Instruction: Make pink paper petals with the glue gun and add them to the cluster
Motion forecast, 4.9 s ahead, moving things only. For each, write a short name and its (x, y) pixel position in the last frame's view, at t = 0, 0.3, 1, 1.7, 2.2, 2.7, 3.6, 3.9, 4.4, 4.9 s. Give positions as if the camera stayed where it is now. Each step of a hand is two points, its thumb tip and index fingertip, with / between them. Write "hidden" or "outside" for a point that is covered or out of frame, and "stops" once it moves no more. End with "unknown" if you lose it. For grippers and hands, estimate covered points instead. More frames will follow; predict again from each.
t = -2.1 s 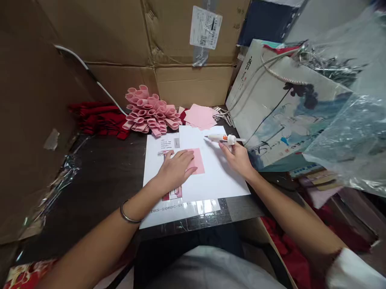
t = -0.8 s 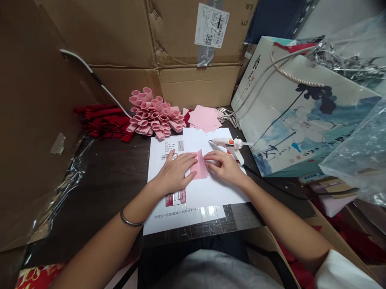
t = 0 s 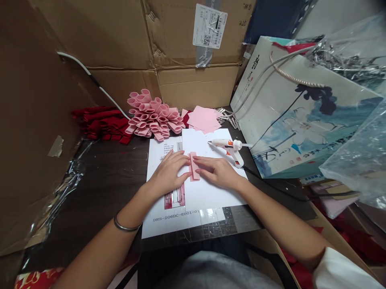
pink paper piece: (195, 166) (193, 166) (193, 166) (193, 166) (194, 165) (193, 166) (191, 158) (186, 163) stops
left hand: (190, 173)/(191, 166) (188, 173)/(190, 167) (187, 170)/(189, 168) (184, 166)/(193, 156) (185, 168)/(195, 157) (187, 168)/(195, 156) (186, 154)/(183, 143) (189, 153)/(191, 154) (187, 153)/(188, 154) (185, 150)/(188, 152)
right hand: (198, 171)/(192, 161) (197, 173)/(190, 161) (196, 174)/(190, 163) (201, 179)/(191, 171) (187, 199)/(192, 175) (178, 213)/(193, 181) (194, 163)/(196, 168) (188, 172)/(187, 169) (188, 174)/(187, 178) (188, 175)/(189, 179)

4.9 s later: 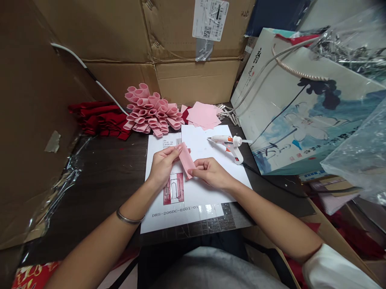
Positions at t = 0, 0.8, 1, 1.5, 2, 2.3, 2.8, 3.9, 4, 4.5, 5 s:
white hot glue gun: (231, 143) (231, 143) (231, 143) (231, 143) (232, 141) (236, 146) (225, 158) (220, 158) (220, 158) (215, 158) (228, 155)
left hand: (184, 146)/(187, 148) (186, 155)/(187, 154) (182, 153)/(182, 153) (197, 168)/(198, 161) (196, 167)/(197, 162) (196, 167)/(197, 162) (197, 165)/(193, 162) (192, 167)/(193, 168) (192, 167)/(193, 168) (192, 167)/(192, 168) (193, 169)/(195, 164)
right hand: (187, 171)/(188, 175) (198, 156)/(200, 159) (199, 156)/(200, 160) (199, 162)/(198, 163) (226, 150)/(234, 142) (230, 149)/(230, 157) (220, 163)/(220, 165) (217, 164)/(220, 166) (217, 165)/(221, 167) (213, 165)/(216, 163) (222, 161)/(228, 168)

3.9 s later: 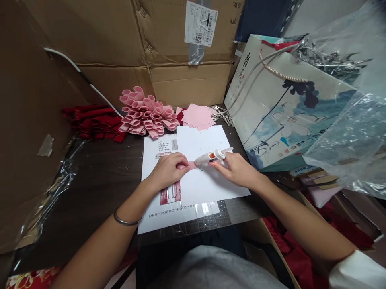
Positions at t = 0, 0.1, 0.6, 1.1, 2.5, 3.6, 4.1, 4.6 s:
white hot glue gun: (214, 157) (214, 157) (210, 158) (221, 154) (226, 145) stops
pink paper piece: (186, 166) (186, 166) (185, 166) (187, 166) (191, 161) (190, 160) stops
left hand: (188, 167)/(189, 168) (188, 167)/(189, 168) (188, 167)/(188, 168) (189, 169)/(190, 164) (188, 170)/(197, 162) (190, 167)/(198, 165) stops
right hand: (211, 163)/(215, 165) (211, 164)/(216, 166) (208, 164)/(211, 163) (216, 160)/(223, 166) (199, 168)/(196, 168) stops

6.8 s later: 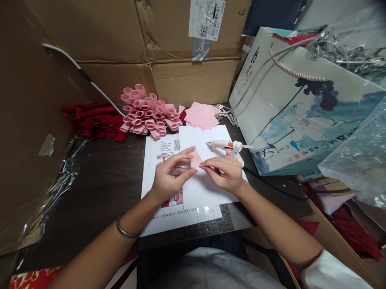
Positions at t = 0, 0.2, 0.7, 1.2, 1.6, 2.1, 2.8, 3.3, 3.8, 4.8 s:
pink paper piece: (195, 157) (195, 151) (194, 153) (194, 157) (194, 158) (194, 157) (184, 157) (189, 158) (190, 157) (155, 86)
left hand: (196, 169)/(193, 160) (186, 157)/(191, 161) (200, 170)/(198, 173) (198, 170)/(196, 175) (197, 167)/(196, 179) (196, 168)/(194, 179) (187, 156)/(185, 158) (183, 154)/(183, 157) (185, 155)/(183, 154) (150, 85)/(147, 82)
right hand: (203, 167)/(199, 168) (204, 167)/(200, 165) (198, 165)/(200, 173) (197, 169)/(200, 178) (197, 169)/(194, 184) (194, 171)/(192, 181) (197, 162)/(197, 159) (200, 156)/(202, 158) (201, 154)/(202, 155) (204, 152)/(196, 158)

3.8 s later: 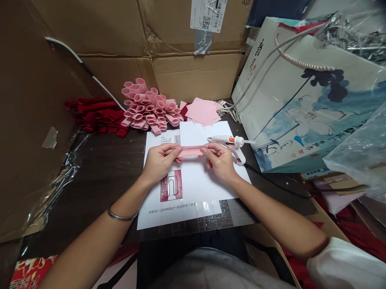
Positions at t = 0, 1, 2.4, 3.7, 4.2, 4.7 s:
pink paper piece: (191, 152) (156, 79) (164, 92) stops
pink paper piece: hidden hidden (205, 111) (197, 151) (195, 156) (191, 161)
left hand: (185, 149)/(183, 149) (151, 78)/(148, 75) (191, 116)/(191, 116) (194, 169)/(195, 169) (182, 156)/(194, 151) (180, 155)/(187, 150)
right hand: (202, 149)/(203, 150) (205, 147)/(197, 153) (198, 151)/(193, 162) (199, 151)/(198, 154) (198, 154)/(196, 142) (195, 169)/(194, 151)

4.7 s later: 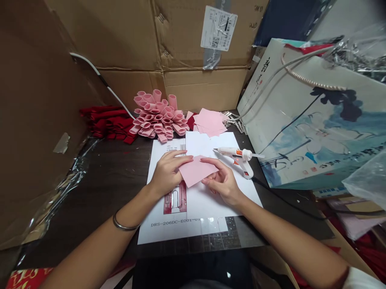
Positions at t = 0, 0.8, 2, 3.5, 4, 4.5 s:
left hand: (186, 164)/(193, 159) (198, 167)/(205, 163) (195, 164)/(194, 159) unknown
right hand: (202, 180)/(201, 160) (210, 165)/(202, 160) (208, 180)/(198, 174) (208, 178)/(196, 177) (214, 184)/(197, 177) (209, 171)/(200, 168)

